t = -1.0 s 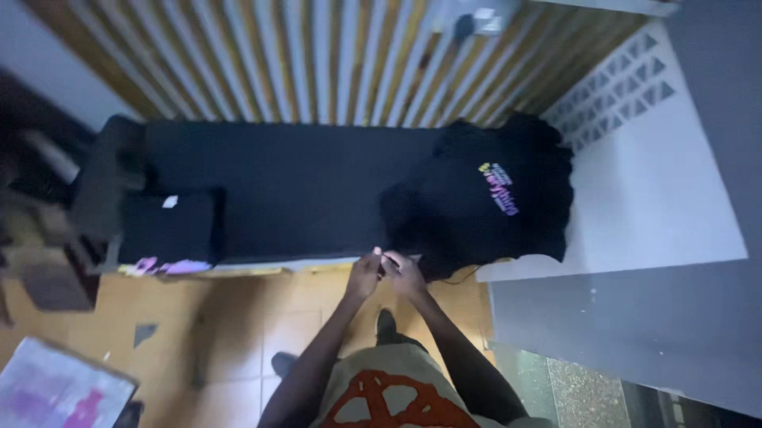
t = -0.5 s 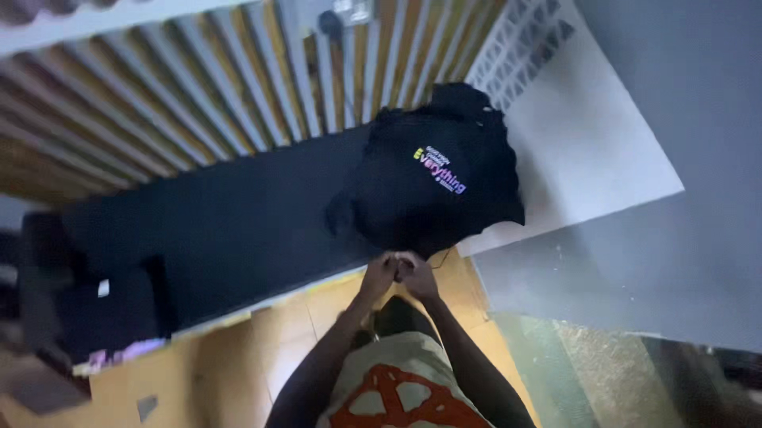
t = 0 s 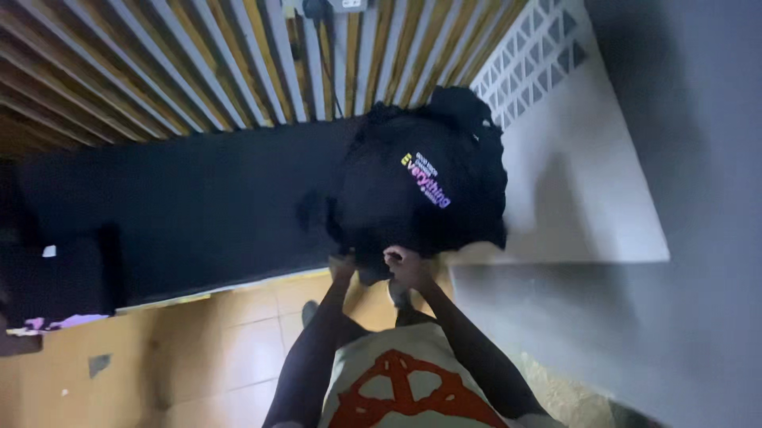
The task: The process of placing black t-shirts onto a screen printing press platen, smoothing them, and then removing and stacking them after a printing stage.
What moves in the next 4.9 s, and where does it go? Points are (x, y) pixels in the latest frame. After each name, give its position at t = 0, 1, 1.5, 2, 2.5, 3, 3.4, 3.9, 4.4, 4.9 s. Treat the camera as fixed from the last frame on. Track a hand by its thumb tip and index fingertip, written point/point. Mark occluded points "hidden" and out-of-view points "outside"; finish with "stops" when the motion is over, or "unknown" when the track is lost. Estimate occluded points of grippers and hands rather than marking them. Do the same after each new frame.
black t-shirt with colorful lettering: (412, 190) (402, 193) (389, 196) (395, 224) (360, 265) (292, 325) (184, 389) outside outside outside
left hand: (358, 243)/(350, 256) (373, 228)/(369, 231) (428, 214)/(424, 222) (435, 241)/(426, 253) (361, 295)/(327, 295) (259, 383)/(249, 370) outside outside outside outside
right hand: (387, 254)/(384, 250) (449, 210)/(453, 207) (441, 236)/(441, 236) (402, 202)/(402, 207) (367, 273)/(339, 248) (292, 348)/(251, 333) (202, 315)/(189, 314) (58, 389)/(49, 402) outside outside

